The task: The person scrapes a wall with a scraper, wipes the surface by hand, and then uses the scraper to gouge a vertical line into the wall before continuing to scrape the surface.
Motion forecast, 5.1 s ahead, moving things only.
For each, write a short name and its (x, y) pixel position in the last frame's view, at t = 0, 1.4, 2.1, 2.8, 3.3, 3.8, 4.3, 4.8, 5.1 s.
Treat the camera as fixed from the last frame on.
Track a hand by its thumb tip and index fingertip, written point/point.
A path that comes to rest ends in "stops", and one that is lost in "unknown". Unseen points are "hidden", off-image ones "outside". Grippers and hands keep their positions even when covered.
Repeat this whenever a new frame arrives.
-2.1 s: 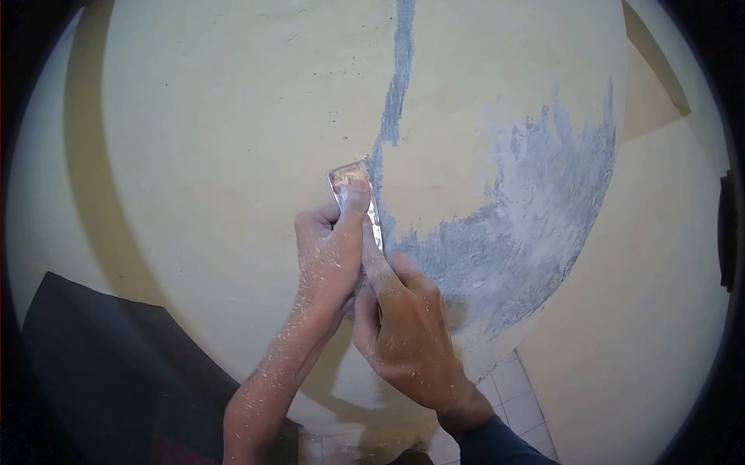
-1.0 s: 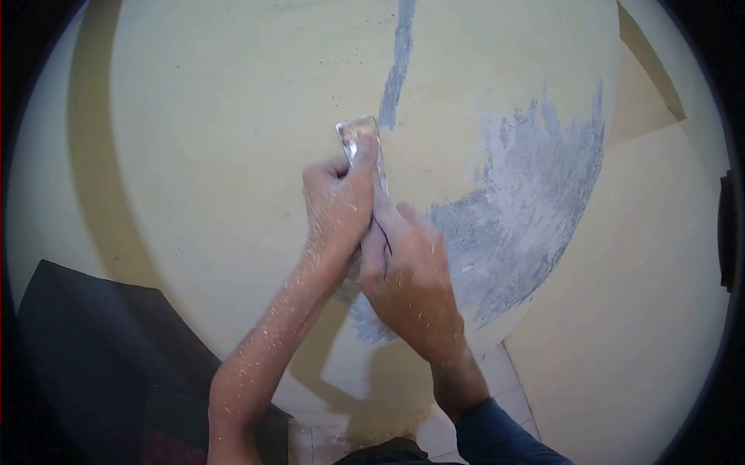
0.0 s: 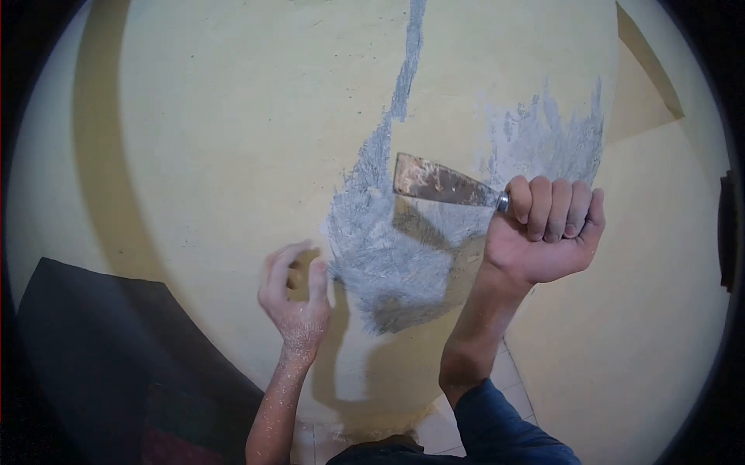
metal scraper with wooden handle: (480, 195) (432, 186) (441, 189) (393, 183) (392, 190) (407, 198) (388, 188) (391, 192) (403, 198)
left hand: (327, 260)/(312, 241) (320, 257)/(286, 225) stops
right hand: (596, 193)/(564, 235) (534, 191)/(507, 231) (556, 205)/(521, 246) (508, 198)/(483, 236) (467, 200)/(470, 235) (504, 199)/(476, 243) (521, 205)/(493, 246) (517, 199)/(481, 244) (509, 205)/(474, 242)

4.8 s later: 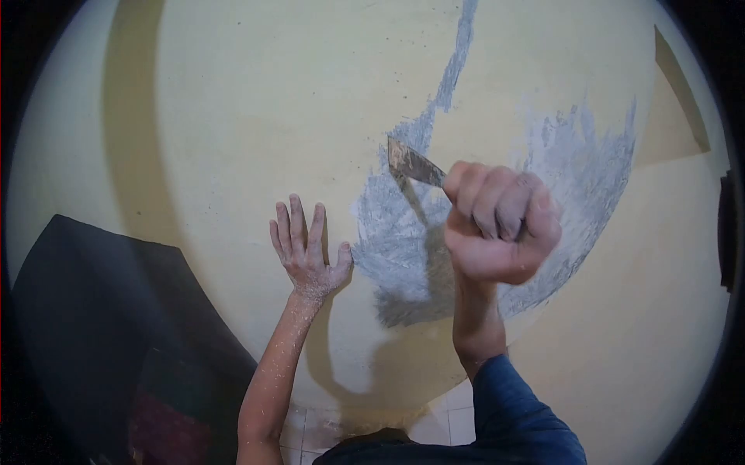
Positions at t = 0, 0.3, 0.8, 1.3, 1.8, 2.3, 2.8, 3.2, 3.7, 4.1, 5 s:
metal scraper with wooden handle: (435, 176) (447, 183) (422, 172) (409, 172) (440, 179) (436, 171) (424, 161) (448, 152) (450, 143) (492, 136) (472, 127)
right hand: (557, 197)/(517, 238) (550, 200)/(511, 235) (548, 189)/(511, 228) (516, 173)/(495, 212) (549, 183)/(516, 230) (542, 189)/(517, 232) (559, 188)/(527, 228) (556, 145)/(524, 190) (580, 166)/(548, 198) (599, 150)/(565, 187) (593, 139)/(555, 177)

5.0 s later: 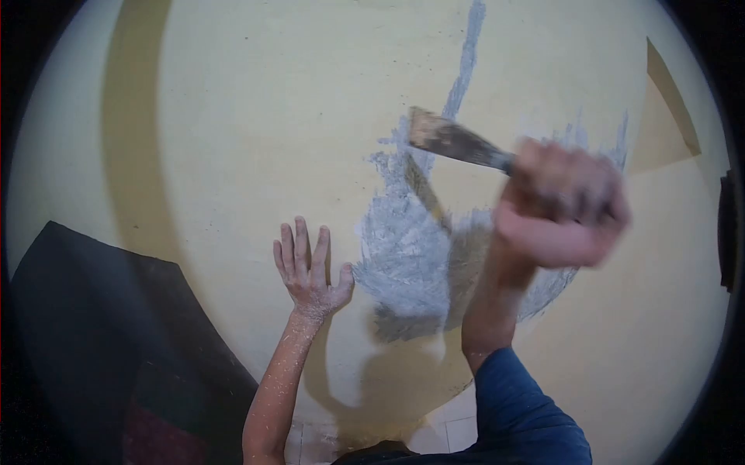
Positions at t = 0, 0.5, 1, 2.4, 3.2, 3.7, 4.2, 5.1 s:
metal scraper with wooden handle: (487, 155) (489, 150) (466, 154) (440, 178) (440, 184) (425, 184) (436, 197) (434, 203)
right hand: (598, 168)/(562, 202) (587, 158)/(556, 197) (585, 156)/(557, 200) (559, 194)/(526, 234) (552, 198)/(523, 233) (551, 195)/(522, 238) (548, 216)/(521, 250) (566, 238)/(529, 266)

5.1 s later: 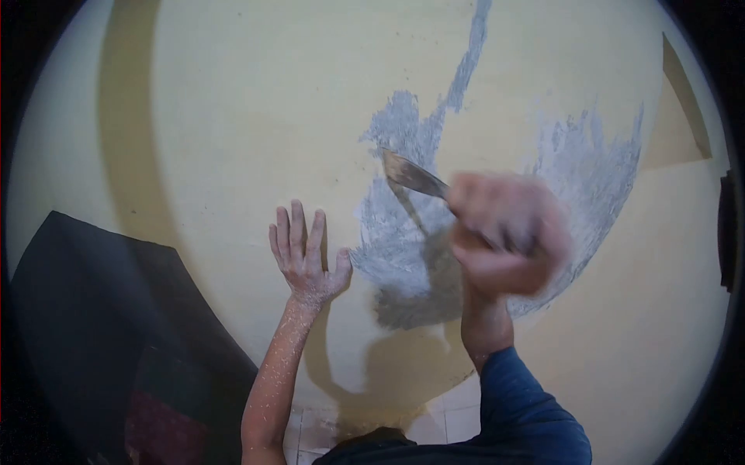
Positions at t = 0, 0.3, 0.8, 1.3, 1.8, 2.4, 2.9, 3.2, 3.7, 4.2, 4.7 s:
metal scraper with wooden handle: (438, 187) (492, 195) (449, 218) (420, 209) (412, 209) (415, 211) (405, 205) (404, 203) (407, 199) (414, 207) (427, 200)
left hand: (341, 246)/(316, 210) (343, 246)/(316, 210) (436, 182)/(439, 213) (423, 160)/(418, 200) (415, 156)/(405, 199) (413, 152)/(397, 198) (412, 141)/(391, 184) (408, 145)/(387, 190) (417, 132)/(389, 179) (429, 140)/(401, 186) (433, 133)/(404, 182)
right hand: (585, 236)/(542, 263) (608, 249)/(563, 279) (518, 294)/(476, 300) (426, 266)/(406, 272) (408, 260)/(392, 265) (426, 258)/(398, 256) (407, 248)/(383, 252) (407, 244)/(380, 258) (407, 235)/(374, 247) (417, 240)/(380, 249) (436, 233)/(401, 260)

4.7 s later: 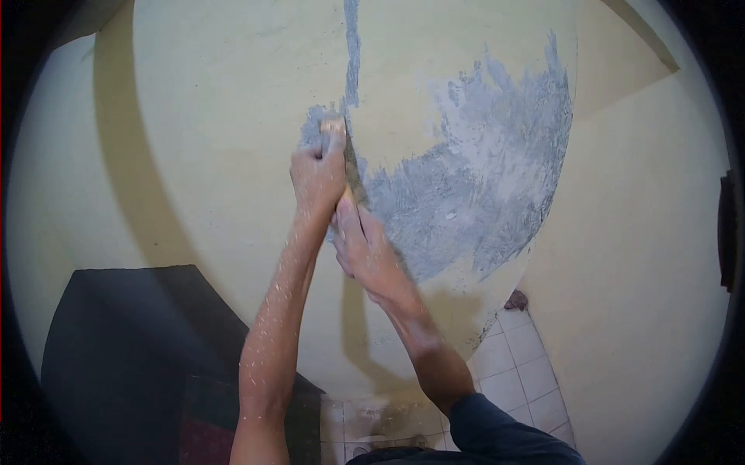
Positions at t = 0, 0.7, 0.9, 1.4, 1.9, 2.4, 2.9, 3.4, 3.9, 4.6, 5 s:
metal scraper with wooden handle: (342, 174) (340, 171) (341, 172) (339, 181) (332, 183) (325, 165) (330, 152) (339, 152) (343, 158) (338, 113) (339, 136)
left hand: (339, 128)/(333, 167) (337, 132)/(336, 167) (336, 128)/(333, 164) (331, 131)/(329, 169) (323, 131)/(324, 165) (325, 120)/(323, 158) (332, 112)/(326, 149) (341, 109)/(334, 146) (343, 105)/(334, 138) (342, 74)/(335, 111) (345, 79)/(333, 112)
right hand: (343, 193)/(329, 219) (341, 202)/(329, 219) (340, 200)/(330, 215) (340, 201)/(333, 214) (332, 201)/(324, 220) (327, 192)/(315, 215) (329, 181)/(313, 205) (339, 178)/(319, 202) (340, 170)/(325, 196) (338, 136)/(317, 166) (336, 138)/(316, 169)

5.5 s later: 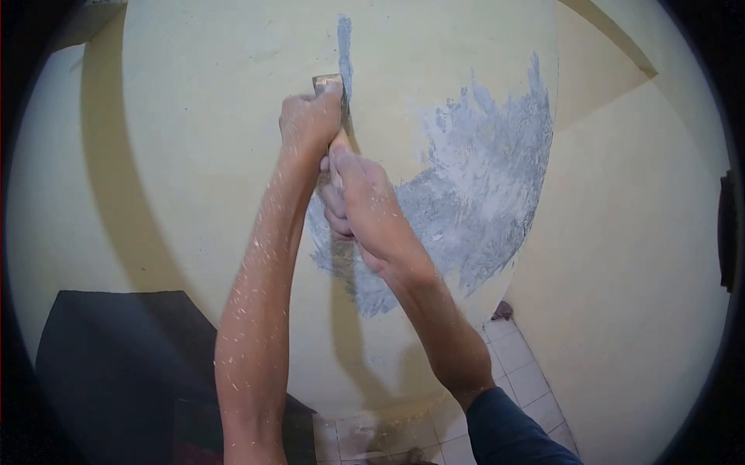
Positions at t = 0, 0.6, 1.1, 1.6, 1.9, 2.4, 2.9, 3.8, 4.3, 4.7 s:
metal scraper with wooden handle: (336, 129) (339, 136) (344, 145) (333, 83) (424, 261) (502, 342) (520, 359) (398, 338) (406, 250) (367, 114)
left hand: (337, 94)/(330, 127) (340, 93)/(331, 124) (340, 92)/(328, 121) (330, 44)/(314, 76) (342, 136)/(317, 157) (423, 242)/(450, 210) (433, 309)/(429, 289) (380, 319)/(389, 319) (359, 261)/(361, 252) (268, 210)/(231, 186)
right hand: (343, 151)/(325, 184) (342, 158)/(325, 186) (348, 151)/(333, 183) (342, 94)/(325, 131) (417, 295)/(395, 283) (495, 371)/(483, 377) (510, 380)/(499, 384) (423, 360)/(420, 350) (505, 232)/(476, 263) (466, 90)/(445, 124)

